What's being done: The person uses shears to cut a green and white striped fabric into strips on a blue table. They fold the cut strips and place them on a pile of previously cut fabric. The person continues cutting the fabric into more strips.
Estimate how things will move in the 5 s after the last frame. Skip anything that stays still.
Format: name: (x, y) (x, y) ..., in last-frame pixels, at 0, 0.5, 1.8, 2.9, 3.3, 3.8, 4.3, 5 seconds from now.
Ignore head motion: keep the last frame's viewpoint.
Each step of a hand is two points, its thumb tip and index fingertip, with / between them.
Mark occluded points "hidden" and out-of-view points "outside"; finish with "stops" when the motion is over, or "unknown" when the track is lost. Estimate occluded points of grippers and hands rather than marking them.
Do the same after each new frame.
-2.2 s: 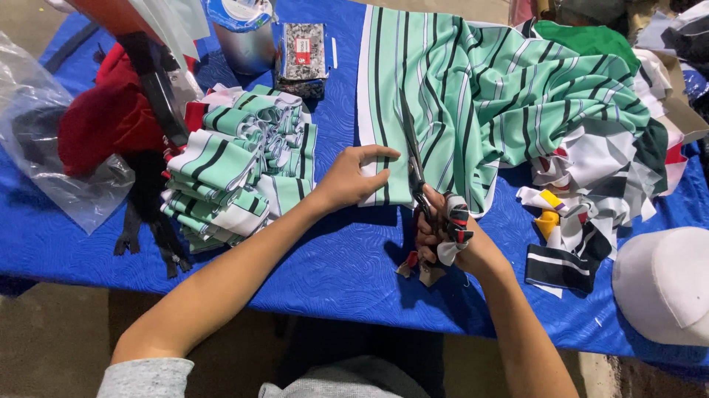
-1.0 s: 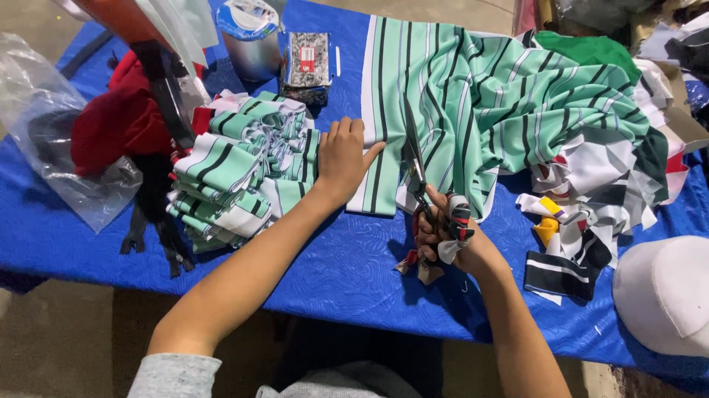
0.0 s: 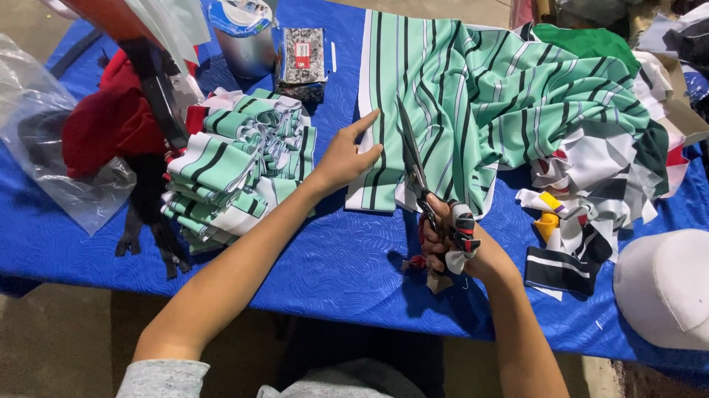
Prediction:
shears with cloth-wrapped handles: (422, 192) (422, 193) (418, 185) (418, 184) (416, 181) (415, 179) (414, 174) (413, 171)
left hand: (381, 149)/(383, 109) (388, 154)/(377, 110) (385, 156)/(375, 109) (385, 157)/(374, 109) (385, 159)/(374, 110) (385, 161)/(374, 112) stops
right hand: (433, 195)/(427, 234) (431, 200)/(425, 239) (431, 196)/(424, 236) (431, 193)/(423, 235) (432, 189)/(423, 232) (431, 185)/(422, 228) (430, 178)/(420, 222) (431, 171)/(422, 216)

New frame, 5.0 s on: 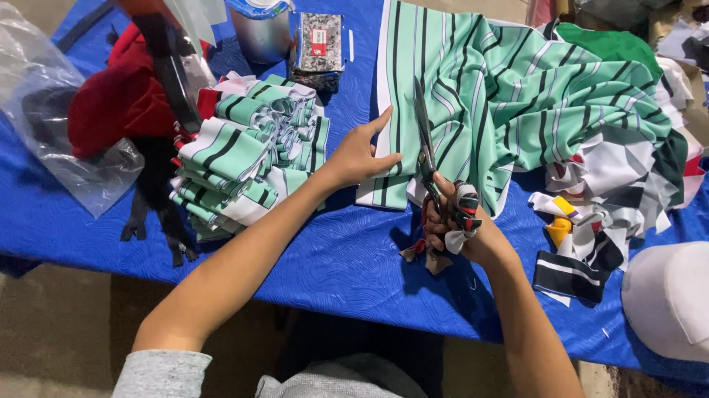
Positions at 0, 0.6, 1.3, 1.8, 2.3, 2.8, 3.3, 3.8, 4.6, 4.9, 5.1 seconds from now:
shears with cloth-wrapped handles: (428, 169) (427, 167) (428, 165) (428, 162) (429, 160) (432, 182) (471, 143) (439, 111) (466, 214) (452, 227) (454, 229)
left hand: (400, 162)/(394, 107) (400, 163)/(395, 108) (400, 163)/(397, 108) (401, 165)/(398, 108) (401, 165)/(399, 110) (378, 145)/(382, 101) (424, 189)/(418, 150) (394, 156)/(400, 123) (399, 153)/(404, 136) (399, 148)/(410, 138) (401, 140)/(410, 128)
right hand: (446, 170)/(434, 215) (445, 167)/(432, 213) (448, 163)/(434, 210) (446, 157)/(431, 204) (446, 156)/(431, 203) (463, 182)/(447, 230) (494, 138)/(467, 161) (430, 104)/(437, 155) (492, 216)/(485, 262) (475, 261)/(457, 250) (475, 241)/(473, 284)

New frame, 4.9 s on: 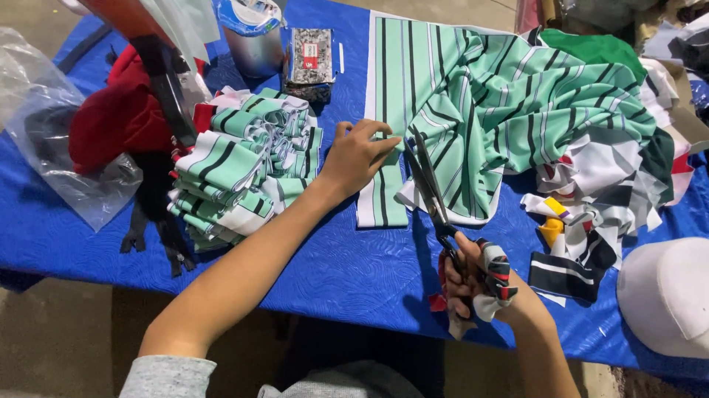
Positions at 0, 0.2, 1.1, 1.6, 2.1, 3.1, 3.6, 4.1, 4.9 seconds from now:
shears with cloth-wrapped handles: (443, 228) (445, 229) (441, 197) (445, 197) (445, 199) (448, 205) (461, 237) (472, 213) (457, 233)
left hand: (389, 153)/(400, 142) (391, 145)/(399, 133) (398, 163)/(397, 130) (388, 147)/(368, 129) (405, 138)/(394, 109) (403, 141)/(400, 114) (407, 141)/(416, 113) (416, 154)/(405, 114) (405, 152)/(393, 137)
right hand: (466, 260)/(449, 250) (466, 241)/(465, 283) (455, 208)/(459, 252) (459, 206)/(465, 250) (462, 204)/(468, 247) (458, 222)/(466, 263) (476, 251)/(476, 290) (491, 217)/(492, 259) (473, 250)/(478, 290)

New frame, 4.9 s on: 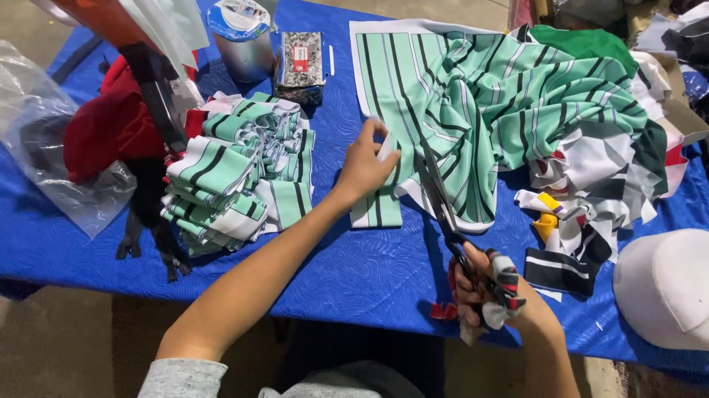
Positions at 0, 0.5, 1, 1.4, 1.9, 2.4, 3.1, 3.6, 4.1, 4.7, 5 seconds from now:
shears with cloth-wrapped handles: (450, 232) (445, 215) (442, 210) (443, 209) (443, 207) (442, 208) (438, 201) (435, 198) (434, 194) stops
left hand: (397, 153)/(384, 139) (405, 155)/(406, 142) (403, 158)/(407, 145) (402, 160)/(406, 147) stops
right hand: (465, 249)/(472, 290) (455, 226)/(462, 266) (447, 224)/(455, 264) (443, 225)/(451, 264) (439, 227)/(447, 266) (436, 227)/(448, 265) (439, 220)/(449, 262) (430, 216)/(449, 257) (431, 213)/(453, 250) stops

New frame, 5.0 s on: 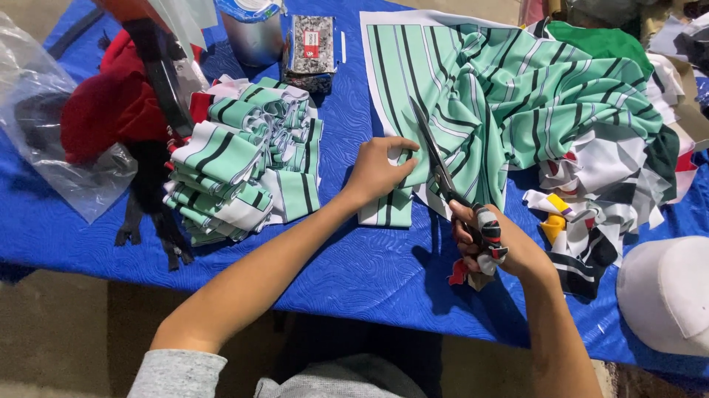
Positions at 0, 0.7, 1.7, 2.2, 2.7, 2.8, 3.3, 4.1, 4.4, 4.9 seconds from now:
shears with cloth-wrapped handles: (446, 188) (442, 185) (440, 175) (439, 168) (438, 165) (439, 164) (436, 156) (449, 165) (466, 173) (459, 183)
left hand: (414, 159)/(419, 145) (413, 160)/(420, 146) (415, 162)/(421, 148) (417, 164)/(422, 149) (417, 164)/(422, 150) (417, 164)/(422, 150) (417, 165)/(422, 151) (376, 133)/(381, 126) (381, 127)/(363, 108) (385, 146)/(377, 132)
right hand: (442, 206)/(464, 247) (436, 201)/(460, 242) (434, 185)/(454, 226) (426, 182)/(450, 224) (425, 176)/(450, 220) (425, 175)/(450, 218) (425, 167)/(446, 209) (445, 174)/(463, 209) (468, 181)/(484, 216) (472, 181)/(483, 216)

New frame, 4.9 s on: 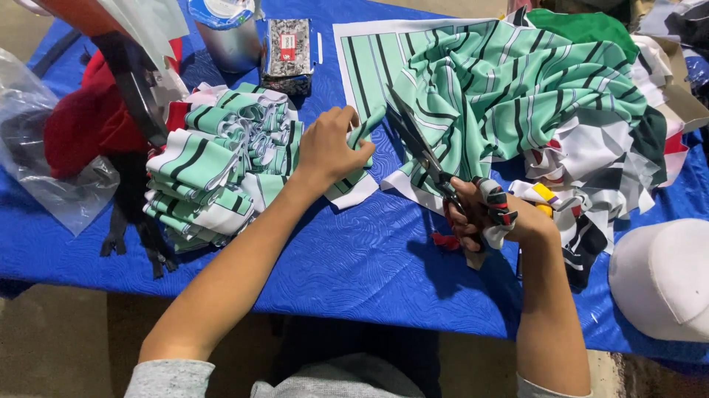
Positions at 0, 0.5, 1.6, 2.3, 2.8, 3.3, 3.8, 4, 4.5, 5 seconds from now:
shears with cloth-wrapped handles: (439, 177) (444, 177) (436, 175) (433, 171) (429, 168) (425, 161) stops
left hand: (363, 144)/(356, 131) (357, 133)/(360, 118) (374, 127)/(380, 101) (385, 134)/(371, 103) (384, 134)/(384, 116) stops
right hand: (451, 174)/(465, 209) (457, 176)/(467, 210) (453, 171)/(456, 206) (452, 173)/(451, 208) (444, 172)/(441, 207) (429, 174)/(441, 206) stops

